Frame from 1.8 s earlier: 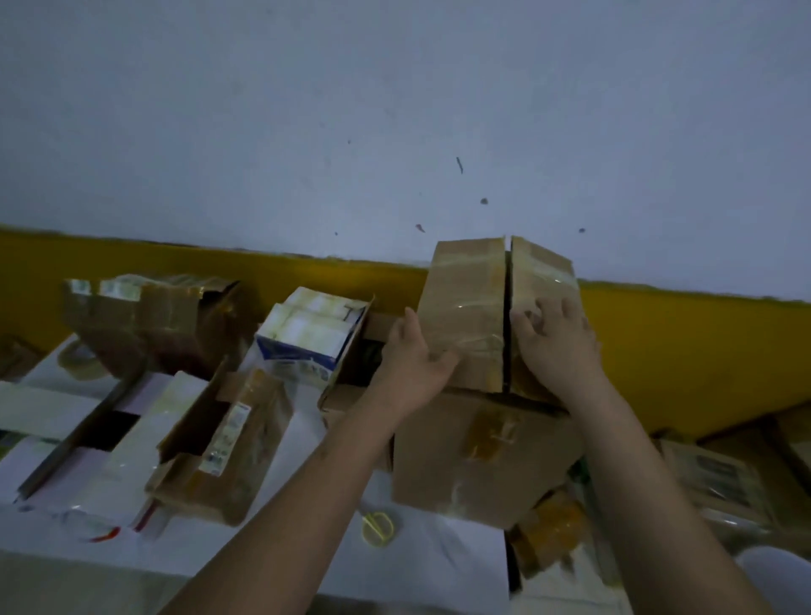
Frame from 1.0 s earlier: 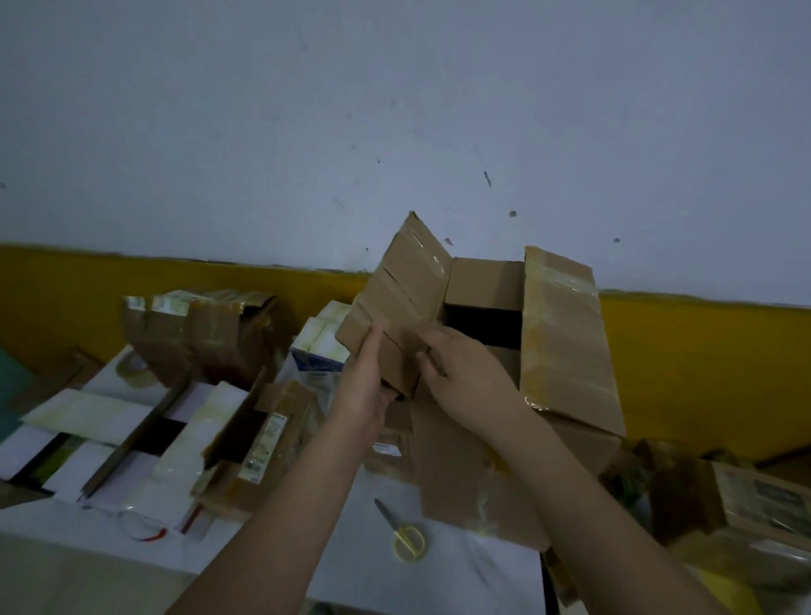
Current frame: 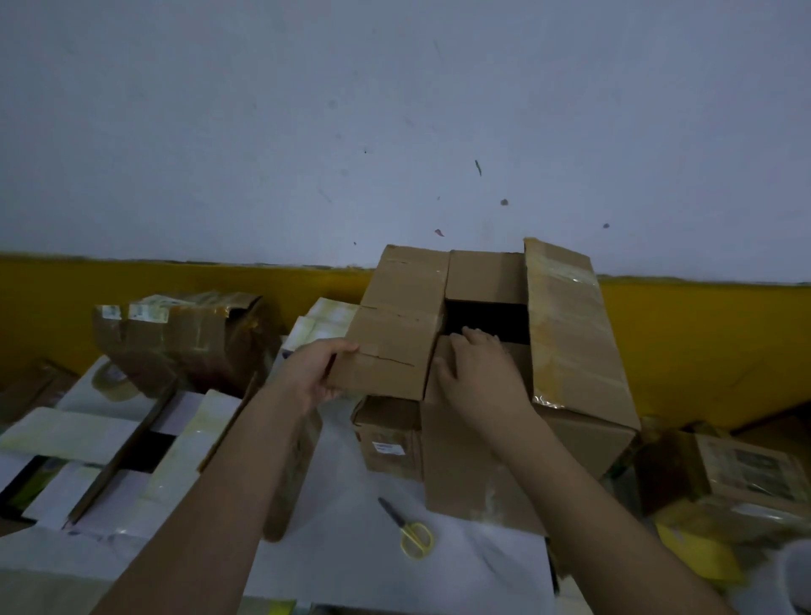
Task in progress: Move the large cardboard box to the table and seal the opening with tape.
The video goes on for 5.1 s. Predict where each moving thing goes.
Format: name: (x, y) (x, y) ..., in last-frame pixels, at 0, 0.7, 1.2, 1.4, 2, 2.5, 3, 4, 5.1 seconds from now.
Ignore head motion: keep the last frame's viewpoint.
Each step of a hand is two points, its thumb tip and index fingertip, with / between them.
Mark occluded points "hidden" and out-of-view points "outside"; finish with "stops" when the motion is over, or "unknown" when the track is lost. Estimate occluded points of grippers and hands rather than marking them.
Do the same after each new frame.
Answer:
large brown cardboard box: (513, 387) (514, 384) (515, 379) (522, 382) (525, 387) (523, 384) (528, 386) (540, 319) (540, 319)
yellow packing tape roll: (286, 609) (286, 609) (286, 609) (286, 609) (286, 609) (286, 609) (286, 609) (286, 609) outside
left hand: (363, 345)/(358, 350) (400, 298)/(415, 298) (397, 299)/(411, 297) (413, 288)/(425, 289) (525, 352)/(492, 303) (492, 342)/(455, 318) (494, 338)/(448, 307) (253, 497)/(266, 494) (276, 597)/(277, 604)
right hand: (444, 353)/(452, 338) (436, 330)/(430, 323) (425, 344)/(416, 342) (408, 355)/(403, 303) (568, 349)/(613, 318) (566, 351)/(607, 330) (575, 351)/(613, 316) (284, 501)/(298, 499) (309, 580)/(315, 597)

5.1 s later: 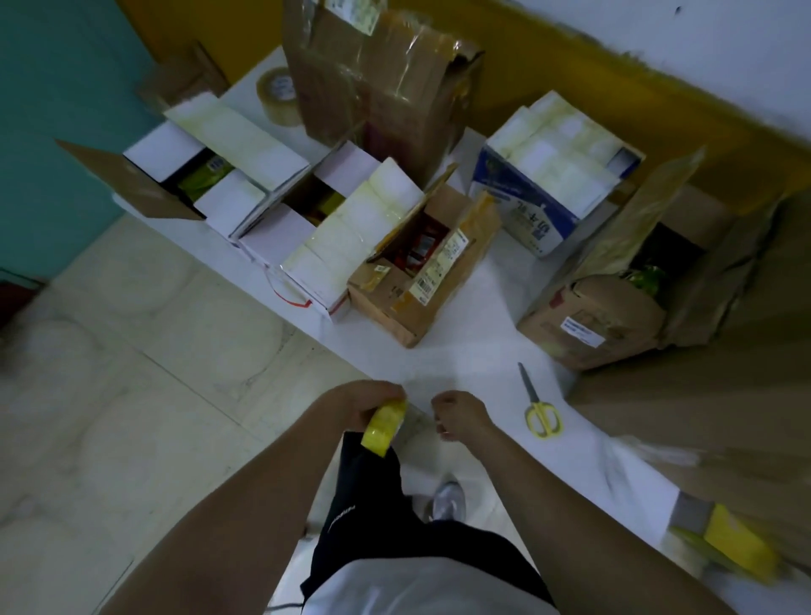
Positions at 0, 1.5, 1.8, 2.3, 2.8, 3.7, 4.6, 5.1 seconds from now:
yellow packing tape roll: (384, 427) outside outside outside outside outside outside outside
left hand: (405, 401)/(405, 407) outside outside outside outside outside outside outside
right hand: (435, 402)/(433, 416) outside outside outside outside outside outside outside

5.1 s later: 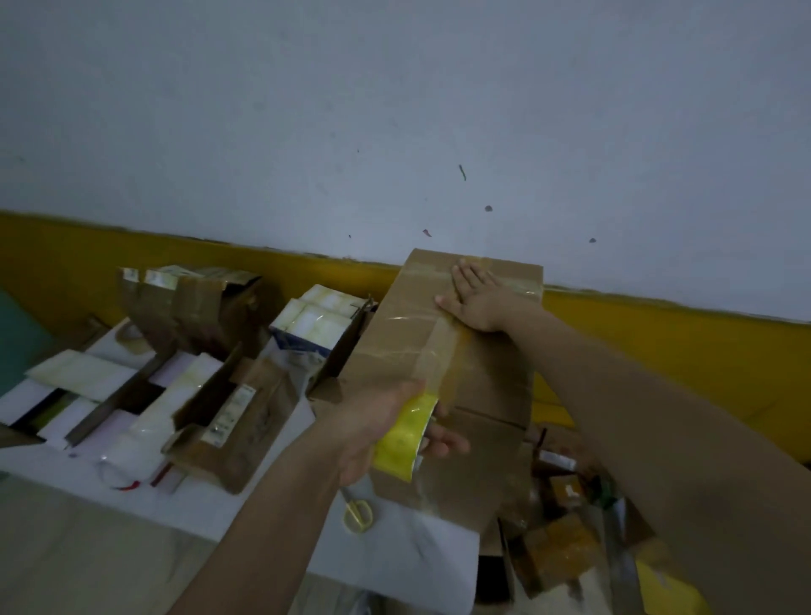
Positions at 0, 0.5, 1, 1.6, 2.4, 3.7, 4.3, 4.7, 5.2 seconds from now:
yellow packing tape roll: (405, 435) (409, 474) (423, 474) (412, 476) (423, 466) (423, 466) (414, 493) (413, 517) (407, 517)
yellow-handled scissors: (356, 511) (356, 511) (356, 511) (356, 511) (346, 505) (300, 405) (415, 343) (424, 416) (461, 482)
left hand: (425, 377)/(446, 416) (424, 414)/(436, 462) (436, 418)/(448, 463) (404, 431)/(419, 457) (279, 494)/(282, 489) (293, 448)/(298, 445) (436, 457)/(437, 454) (431, 463)/(431, 467) (417, 464)/(425, 468)
right hand: (437, 298)/(457, 268) (433, 297)/(453, 269) (420, 415)/(436, 335) (412, 410)/(418, 346) (354, 510)/(356, 510) (285, 445)/(307, 419) (405, 372)/(429, 371) (412, 433)/(425, 435) (447, 486)/(492, 521)

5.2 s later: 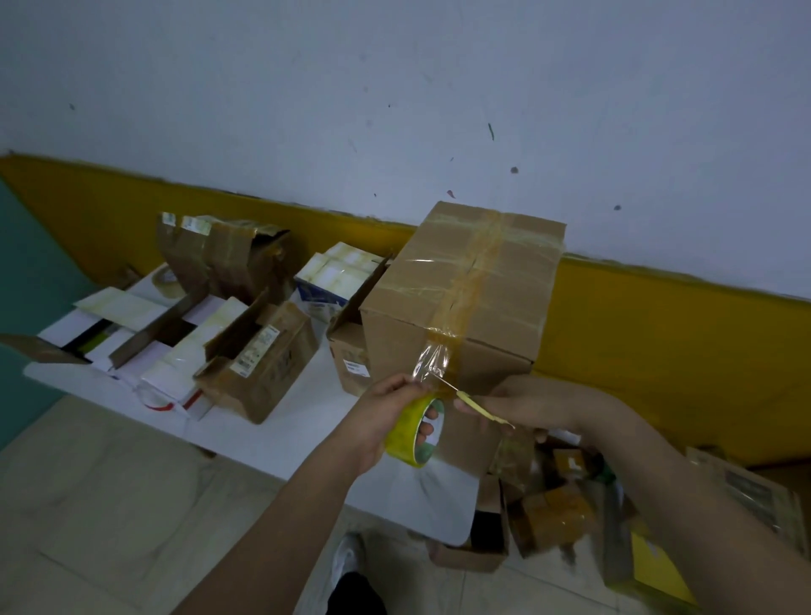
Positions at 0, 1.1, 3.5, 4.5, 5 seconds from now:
yellow packing tape roll: (414, 430) (387, 446) (252, 439) (246, 485) (280, 497)
yellow-handled scissors: (466, 399) (464, 387) (382, 450) (390, 458) (390, 458)
left hand: (427, 383)/(433, 390) (407, 405)/(407, 410) (262, 424)/(273, 419) (268, 463)/(257, 431) (296, 471)/(261, 451)
right hand: (453, 394)/(491, 434) (457, 414)/(468, 364) (384, 491)/(385, 474) (272, 451)/(275, 451) (297, 461)/(305, 461)

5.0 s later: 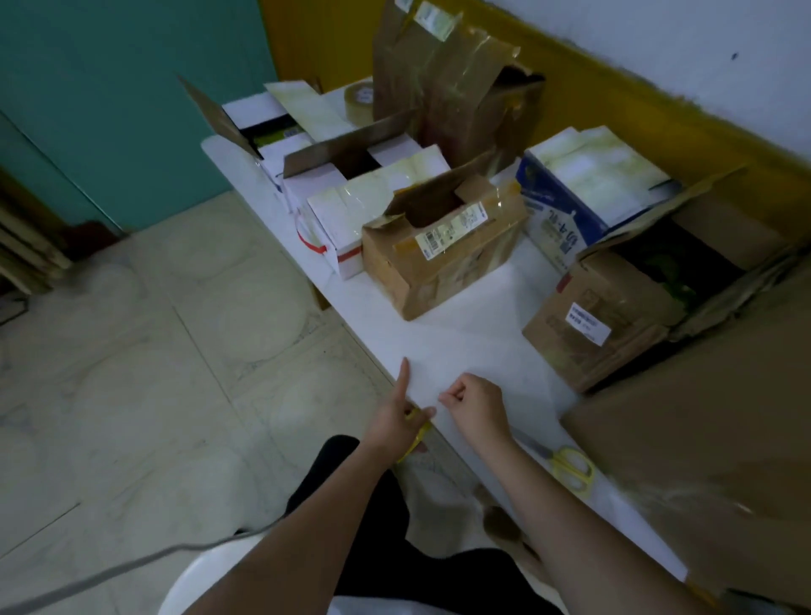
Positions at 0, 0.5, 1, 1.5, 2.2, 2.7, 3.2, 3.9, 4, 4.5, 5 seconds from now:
left hand: (434, 406)/(401, 357) (449, 369)/(401, 316) outside outside outside outside outside outside (745, 232)/(682, 212) (325, 394)/(316, 378) (433, 418)/(424, 404)
right hand: (440, 394)/(449, 401) (508, 368)/(526, 367) outside outside outside outside outside outside outside (455, 407)/(443, 388) (465, 388)/(455, 378)

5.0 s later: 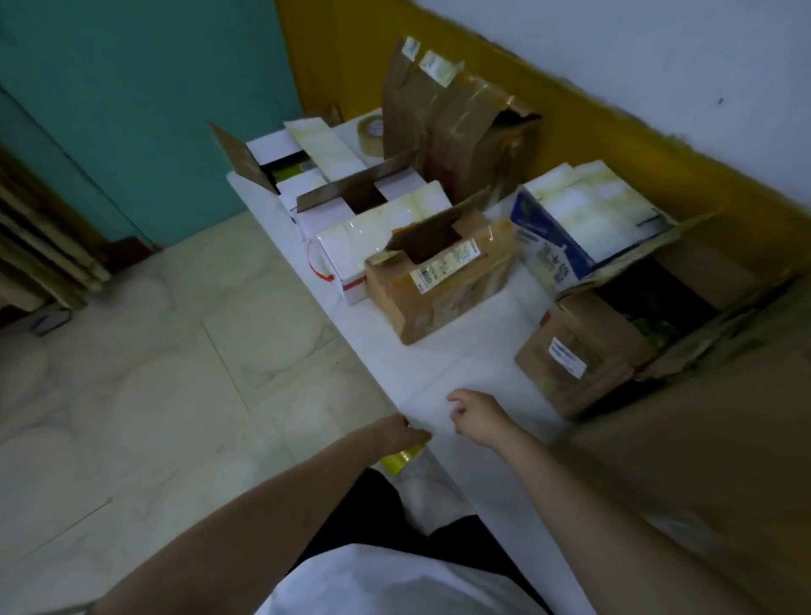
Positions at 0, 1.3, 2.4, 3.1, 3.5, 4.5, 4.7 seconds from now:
large brown cardboard box: (716, 463) (716, 463) (716, 463) (716, 463) (716, 463) outside outside
yellow packing tape roll: (402, 457) outside (744, 261) (799, 281) (787, 278) (810, 339) outside
left hand: (426, 439)/(419, 425) outside outside/(765, 276) outside outside outside outside
right hand: (456, 411)/(449, 401) outside outside outside outside outside outside

